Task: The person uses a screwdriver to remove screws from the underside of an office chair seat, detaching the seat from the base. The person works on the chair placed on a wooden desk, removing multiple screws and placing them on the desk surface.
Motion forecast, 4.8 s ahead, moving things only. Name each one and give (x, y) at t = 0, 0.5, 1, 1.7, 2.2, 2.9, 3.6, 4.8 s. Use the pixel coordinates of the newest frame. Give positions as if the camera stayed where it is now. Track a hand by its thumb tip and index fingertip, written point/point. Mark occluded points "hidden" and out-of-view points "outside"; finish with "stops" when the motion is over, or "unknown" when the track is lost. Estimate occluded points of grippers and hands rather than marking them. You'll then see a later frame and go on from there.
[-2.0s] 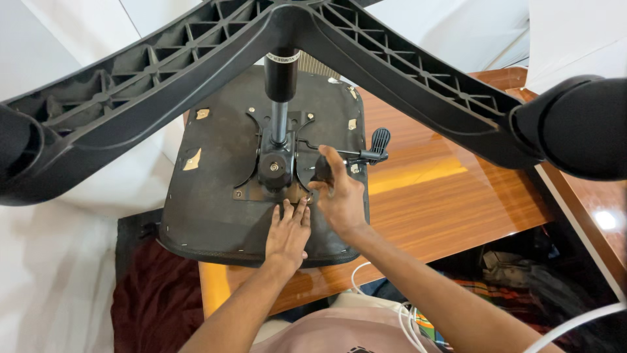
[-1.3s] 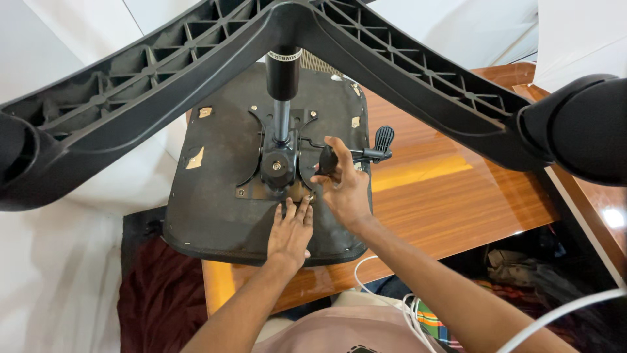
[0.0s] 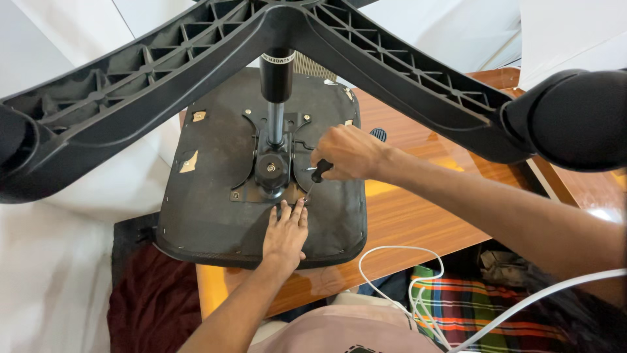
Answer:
black-handled screwdriver: (318, 175) (321, 173) (319, 172) (317, 175) (318, 174) (317, 176) (319, 173) (365, 220)
left hand: (298, 258)/(303, 206) (300, 257)/(303, 206) (299, 258)/(303, 206) (299, 257)/(303, 206) (300, 257)/(303, 206) (299, 257)/(304, 206) (298, 257)/(304, 206) (207, 243)/(162, 234)
right hand: (326, 176)/(318, 165) (328, 171)/(323, 160) (329, 169)/(319, 161) (325, 176)/(317, 165) (325, 175)/(320, 163) (327, 177)/(319, 167) (324, 174)/(326, 162) (377, 241)/(379, 245)

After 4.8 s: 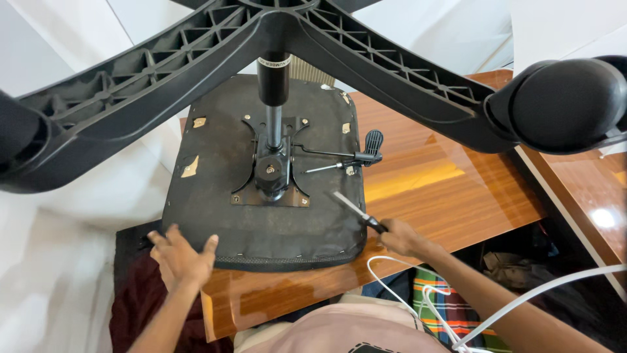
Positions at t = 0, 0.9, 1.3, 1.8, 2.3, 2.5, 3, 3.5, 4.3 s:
black office chair: (273, 147) (287, 143) (312, 147) (301, 143) (307, 145) (300, 143) (286, 138) (282, 138) (283, 143)
black-handled screwdriver: (364, 217) (397, 199) (405, 180) (383, 211) (385, 214) (389, 202) (382, 179) (381, 194) (352, 199)
left hand: (211, 239)/(168, 231) (231, 241)/(208, 248) (311, 284)/(308, 288) (227, 184)/(225, 187) (234, 185)/(230, 184) (232, 199)/(227, 196) (238, 209)/(230, 214) (218, 114)/(167, 72) (236, 169)/(222, 143)
right hand: (376, 236)/(378, 240) (380, 212)/(385, 221) (396, 189)/(400, 198) (365, 220)/(373, 227) (363, 229)/(372, 227) (372, 214)/(378, 212) (368, 187)/(375, 190) (368, 208)/(380, 217) (366, 206)/(364, 198)

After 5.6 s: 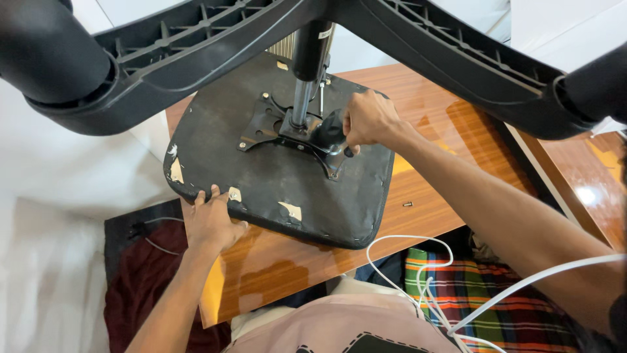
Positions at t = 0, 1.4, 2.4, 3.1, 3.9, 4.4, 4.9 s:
black-handled screwdriver: (349, 151) (380, 149) (325, 197) (321, 197) hidden hidden hidden
left hand: (244, 227)/(228, 194) (288, 222)/(287, 214) (288, 216)/(292, 208) (288, 218)/(289, 210) (291, 218)/(284, 205) (293, 211)/(284, 198) (287, 214)/(282, 213)
right hand: (359, 149)/(353, 134) (383, 147)/(401, 129) (331, 192)/(349, 178) (322, 187)/(341, 175) (281, 209)/(287, 202) (275, 209)/(278, 198) (298, 182)/(312, 180)

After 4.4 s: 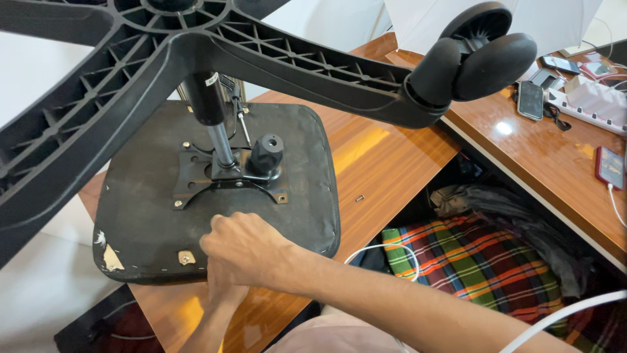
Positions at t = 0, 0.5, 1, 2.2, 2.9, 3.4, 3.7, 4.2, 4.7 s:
left hand: (255, 249)/(243, 239) (252, 253)/(246, 254) (253, 246)/(247, 255) (248, 252)/(244, 248) (247, 257)/(242, 257) stops
right hand: (226, 261)/(226, 248) (240, 226)/(255, 219) (241, 234)/(258, 225) (243, 247)/(235, 241) (246, 257)/(244, 236) (244, 256)/(239, 240) (226, 245)/(250, 234) (245, 252)/(253, 241) (241, 260)/(238, 231)

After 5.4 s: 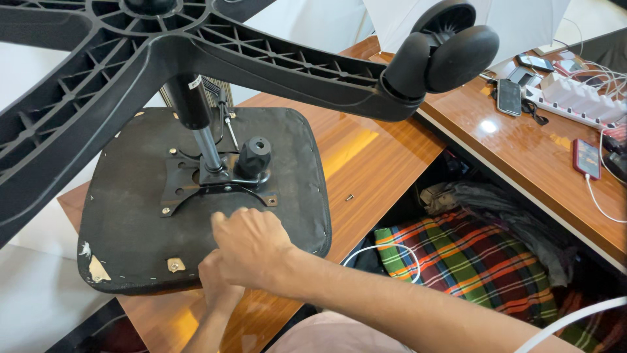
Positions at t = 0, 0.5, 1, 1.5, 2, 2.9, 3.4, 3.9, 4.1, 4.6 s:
black-handled screwdriver: hidden hidden hidden hidden hidden hidden hidden (281, 206) (299, 214) (299, 237)
right hand: (233, 256)/(235, 236) (237, 251)/(240, 242) (239, 257)/(233, 238) (234, 260)/(223, 242) (226, 259)/(223, 244) (231, 267)/(225, 248) (240, 265)/(227, 238) (293, 202)/(295, 197) (309, 212)/(313, 206) (324, 245)/(316, 232)

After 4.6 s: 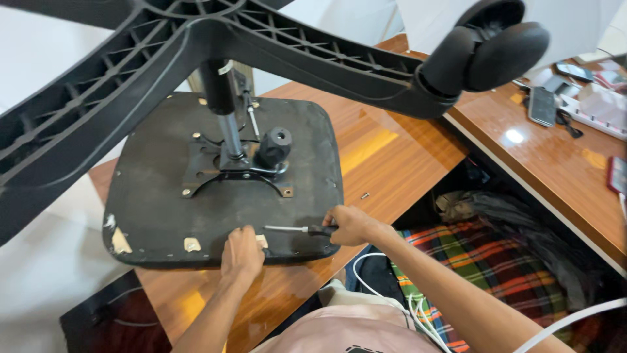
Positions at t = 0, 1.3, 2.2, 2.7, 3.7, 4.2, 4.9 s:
black-handled screwdriver: (310, 229) (306, 204) (298, 207) (296, 208) (298, 210) stops
left hand: (257, 244)/(252, 239) (263, 245)/(256, 241) (264, 242)/(254, 227) (253, 241)/(244, 233) (258, 238)/(248, 236) (262, 241)/(252, 236) (262, 245)/(253, 232)
right hand: (334, 239)/(327, 226) (325, 209)/(325, 211) (320, 231)/(320, 211) (321, 226)/(315, 212) (322, 226)/(317, 213) (323, 238)/(317, 216) (325, 242)/(318, 218)

